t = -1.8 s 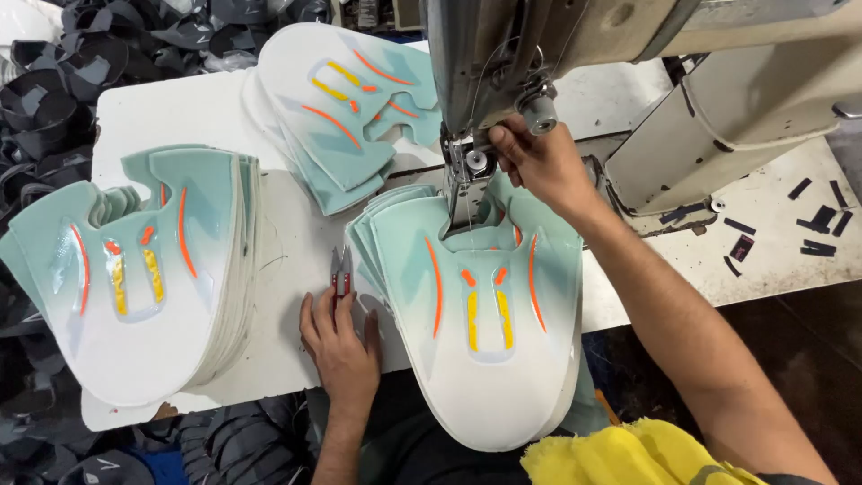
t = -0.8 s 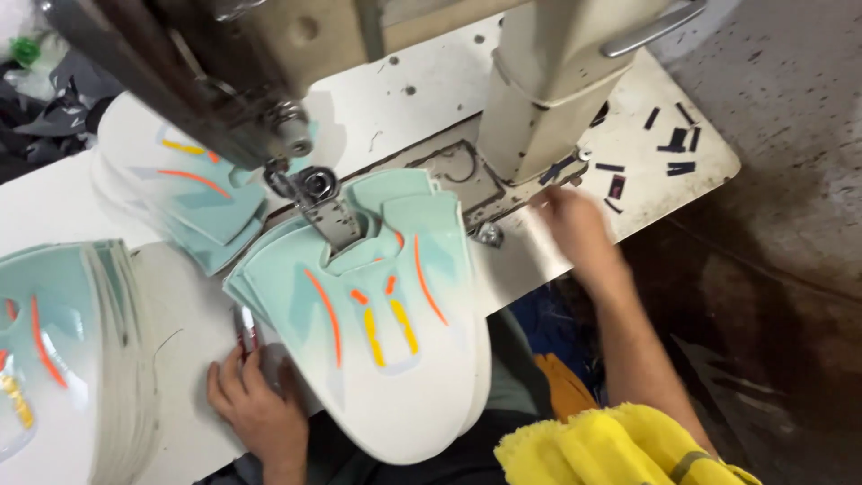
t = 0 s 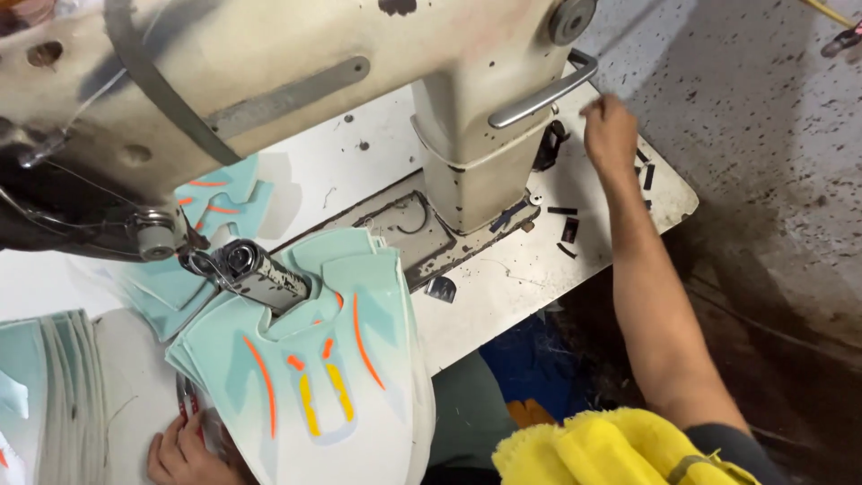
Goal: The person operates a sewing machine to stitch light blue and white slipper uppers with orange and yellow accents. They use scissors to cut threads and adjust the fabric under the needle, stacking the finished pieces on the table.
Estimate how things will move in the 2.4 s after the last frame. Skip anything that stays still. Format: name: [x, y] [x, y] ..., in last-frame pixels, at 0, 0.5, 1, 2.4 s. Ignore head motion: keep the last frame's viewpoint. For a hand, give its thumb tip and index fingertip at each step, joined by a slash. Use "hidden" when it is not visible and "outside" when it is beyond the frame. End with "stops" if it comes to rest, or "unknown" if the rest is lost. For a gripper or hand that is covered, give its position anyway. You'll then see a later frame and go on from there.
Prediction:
left hand: [221, 424]/[201, 432] [200, 445]/[193, 437] [212, 426]/[193, 426] [205, 432]/[197, 423]
right hand: [595, 106]/[586, 111] [588, 98]/[575, 110] [564, 95]/[548, 99] [560, 107]/[540, 112]

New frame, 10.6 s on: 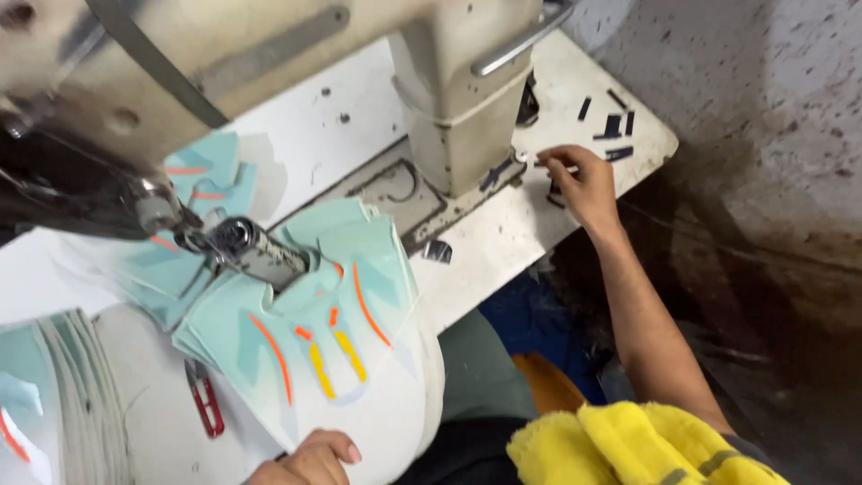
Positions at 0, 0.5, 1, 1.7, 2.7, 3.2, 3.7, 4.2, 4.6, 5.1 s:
red-handled thread snips: [203, 397] [203, 397] [203, 397] [203, 397] [463, 300] [571, 74] [573, 149] [372, 339] hidden hidden
metal bobbin with white thread: hidden hidden hidden outside outside hidden hidden hidden hidden [211, 258]
right hand: [553, 161]/[545, 154] [499, 242]/[490, 236] [423, 330]/[432, 307] [343, 415]/[307, 402] [469, 316]/[448, 301] [574, 77]/[587, 70] [546, 158]/[541, 179] [346, 374]/[345, 372] [303, 304]/[286, 285] [249, 249]/[227, 239]

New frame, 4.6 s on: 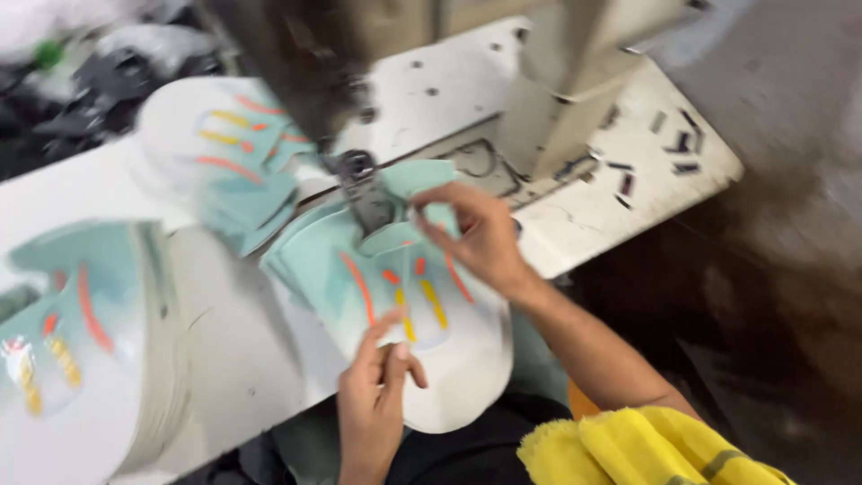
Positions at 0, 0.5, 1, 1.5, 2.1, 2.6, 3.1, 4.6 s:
red-handled thread snips: hidden hidden hidden [427, 248] [383, 234] [530, 217] [527, 236] [515, 153]
small metal bobbin cover plate: [515, 226] [515, 226] [515, 226] [515, 226] [515, 226] [515, 226] [509, 226] [476, 163]
left hand: [403, 345]/[404, 316] [386, 342]/[405, 339] [406, 327]/[410, 308] [333, 226]/[352, 210] [308, 381]/[320, 379] unknown
right hand: [422, 225]/[416, 202] [372, 171]/[357, 157] [382, 148]/[387, 147] [406, 262]/[395, 264] [371, 215]/[380, 245] [523, 227]/[508, 204] [535, 242]/[507, 219] [483, 160]/[475, 151]

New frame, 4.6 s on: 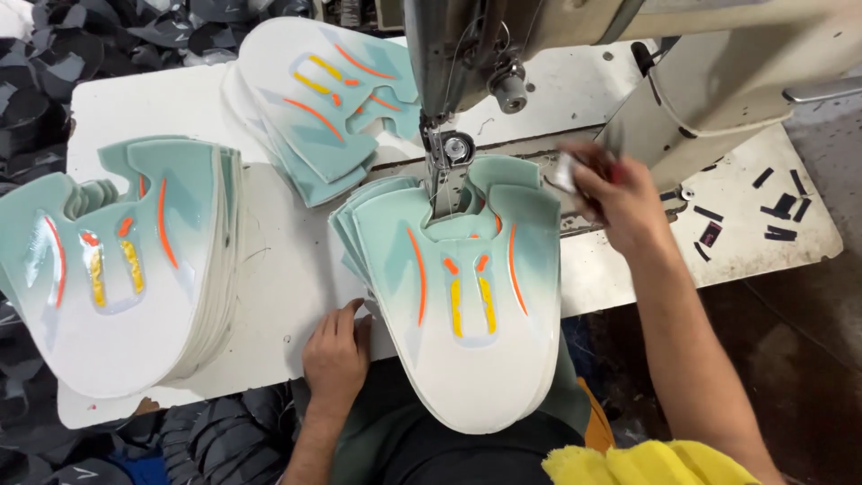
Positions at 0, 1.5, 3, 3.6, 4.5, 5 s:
red-handled thread snips: [610, 170] [490, 262] [482, 191] [566, 141] [564, 121] [530, 251]
small metal bobbin cover plate: [566, 171] [450, 147] hidden hidden hidden hidden
light blue and white shoe upper: [470, 302] [470, 302] [450, 178] [453, 146] [452, 111] [475, 113]
left hand: [364, 321]/[358, 302] [426, 344]/[358, 296] [409, 220]/[403, 197] [425, 224]/[404, 192] [400, 153]/[387, 129] [425, 200]/[422, 181]
right hand: [578, 170]/[570, 159] [460, 267]/[445, 256] [496, 179]/[458, 141] [509, 149]/[506, 124] [517, 134]/[521, 114] [509, 237]/[498, 205]

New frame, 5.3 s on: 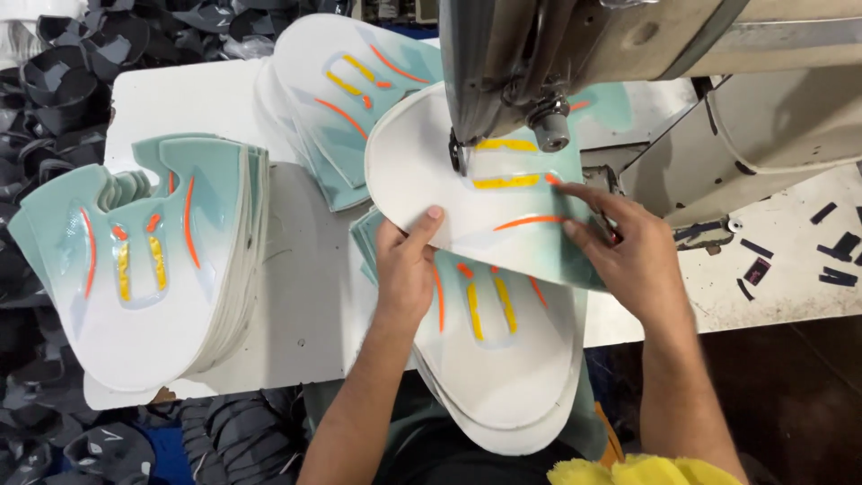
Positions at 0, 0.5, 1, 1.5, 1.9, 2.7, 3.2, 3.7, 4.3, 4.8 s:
red-handled thread snips: [609, 232] [524, 321] [615, 203] [603, 129] [581, 341] [617, 256] [614, 222] [636, 172] [619, 153] [604, 137]
light blue and white shoe upper: [506, 164] [515, 192] [485, 181] [481, 140] [445, 147] [445, 147] [445, 147] [445, 147] [418, 82] [344, 67]
light blue and white shoe upper: [490, 307] [490, 307] [490, 307] [490, 307] [484, 319] [481, 282] [484, 253] [486, 205] stops
left hand: [434, 209]/[432, 190] [458, 281]/[439, 252] [391, 229]/[375, 196] [377, 175]/[365, 148] [423, 357]/[373, 317] [420, 303]/[409, 250] [425, 257]/[416, 223] [370, 206]/[369, 177] [378, 115]/[373, 60] [361, 207]/[354, 185]
right hand: [567, 226]/[574, 182] [537, 329]/[517, 275] [565, 203]/[567, 199] [571, 142]/[567, 141] [561, 325]/[571, 288] [568, 267]/[569, 252] [566, 221]/[560, 218] [645, 138]/[605, 154] [500, 133]/[497, 100] [569, 146]/[588, 113]

